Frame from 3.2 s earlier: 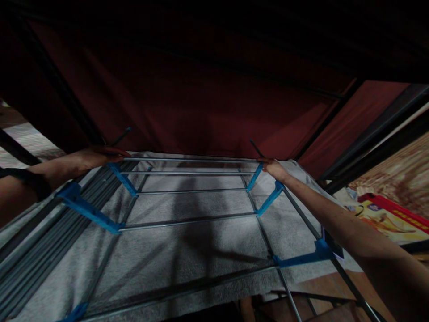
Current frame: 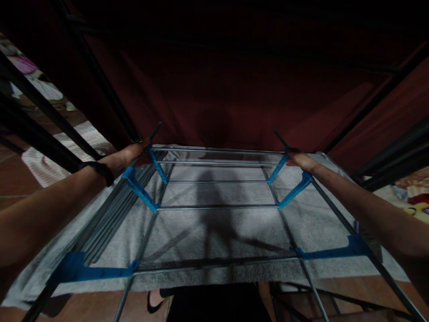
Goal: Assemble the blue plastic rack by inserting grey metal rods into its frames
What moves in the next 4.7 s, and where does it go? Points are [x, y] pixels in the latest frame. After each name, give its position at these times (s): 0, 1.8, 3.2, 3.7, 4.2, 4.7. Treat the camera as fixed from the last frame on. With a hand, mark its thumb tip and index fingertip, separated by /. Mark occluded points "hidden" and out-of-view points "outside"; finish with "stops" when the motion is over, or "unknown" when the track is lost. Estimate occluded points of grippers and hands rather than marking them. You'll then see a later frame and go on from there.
blue plastic rack with grey metal rods: [218, 207] [219, 208] [222, 208] [224, 211] [226, 211] [228, 212]
right hand: [287, 151]/[281, 154] [257, 231]/[255, 218] [212, 187]/[207, 183] [205, 184]/[203, 184] [206, 184]/[204, 184] [208, 185]/[206, 185]

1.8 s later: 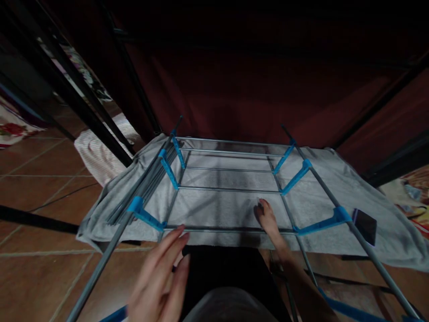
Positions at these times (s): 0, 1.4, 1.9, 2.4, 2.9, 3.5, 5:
blue plastic rack with grey metal rods: [228, 190] [230, 193] [231, 195] [233, 195] [235, 197] [235, 198] [230, 196]
right hand: [259, 209]/[258, 200] [222, 173]/[217, 169] [215, 171]/[214, 171] [217, 170]/[215, 171] [219, 172]/[216, 172] [219, 172]/[217, 172] [215, 172]/[216, 171]

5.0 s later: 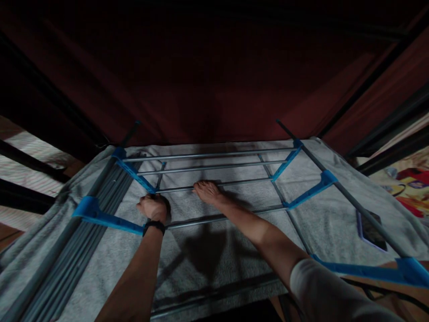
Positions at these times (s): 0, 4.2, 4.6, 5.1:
left hand: [157, 196]/[155, 199] [147, 188]/[143, 185] unknown
right hand: [193, 192]/[196, 190] [276, 176]/[280, 167] unknown

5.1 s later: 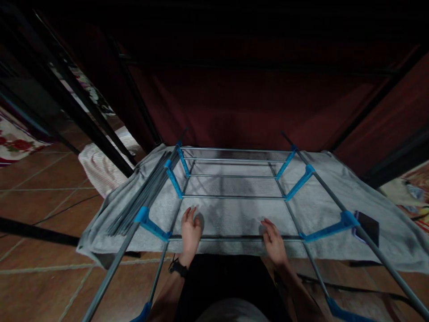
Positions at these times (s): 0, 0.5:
left hand: [196, 218]/[197, 209] [202, 242]/[209, 236]
right hand: [265, 233]/[260, 223] [256, 242]/[250, 236]

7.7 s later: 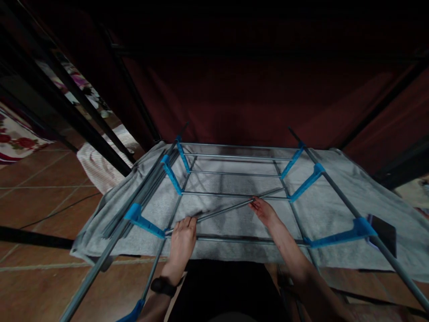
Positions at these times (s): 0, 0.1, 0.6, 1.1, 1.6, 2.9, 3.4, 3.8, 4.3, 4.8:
grey metal rod: [225, 210] [225, 209] [225, 204] [223, 204] [226, 202] [230, 194] [229, 192] [232, 193] [235, 191] [239, 180]
left hand: [191, 227]/[196, 221] [192, 224]/[197, 218] [187, 216]/[192, 210] [192, 212]/[193, 207] [196, 210]/[197, 205] [215, 202]/[215, 197] [220, 196]/[221, 193] [220, 198]/[223, 195] [222, 197]/[225, 194] [211, 187]/[214, 181]

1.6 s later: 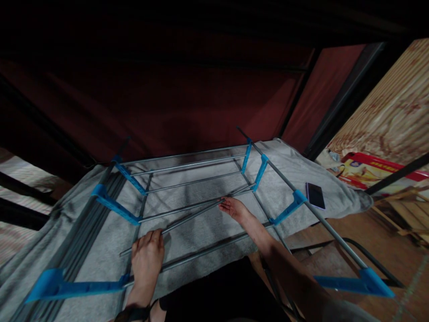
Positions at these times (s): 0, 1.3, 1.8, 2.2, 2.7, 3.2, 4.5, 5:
grey metal rod: [193, 216] [196, 205] [196, 203] [199, 203] [202, 200] [204, 188] [203, 180] [203, 180]
left hand: [160, 237]/[160, 231] [181, 220]/[181, 214] [186, 211]/[187, 207] [187, 213]/[190, 209] [188, 211]/[191, 207] [173, 206]/[175, 198] [146, 192]/[136, 187] unknown
right hand: [225, 200]/[224, 199] [222, 187]/[221, 185] [223, 187]/[222, 184] [226, 193]/[225, 192] [213, 200]/[207, 196] [207, 192]/[201, 189] [198, 183]/[194, 180] [199, 182]/[193, 180]

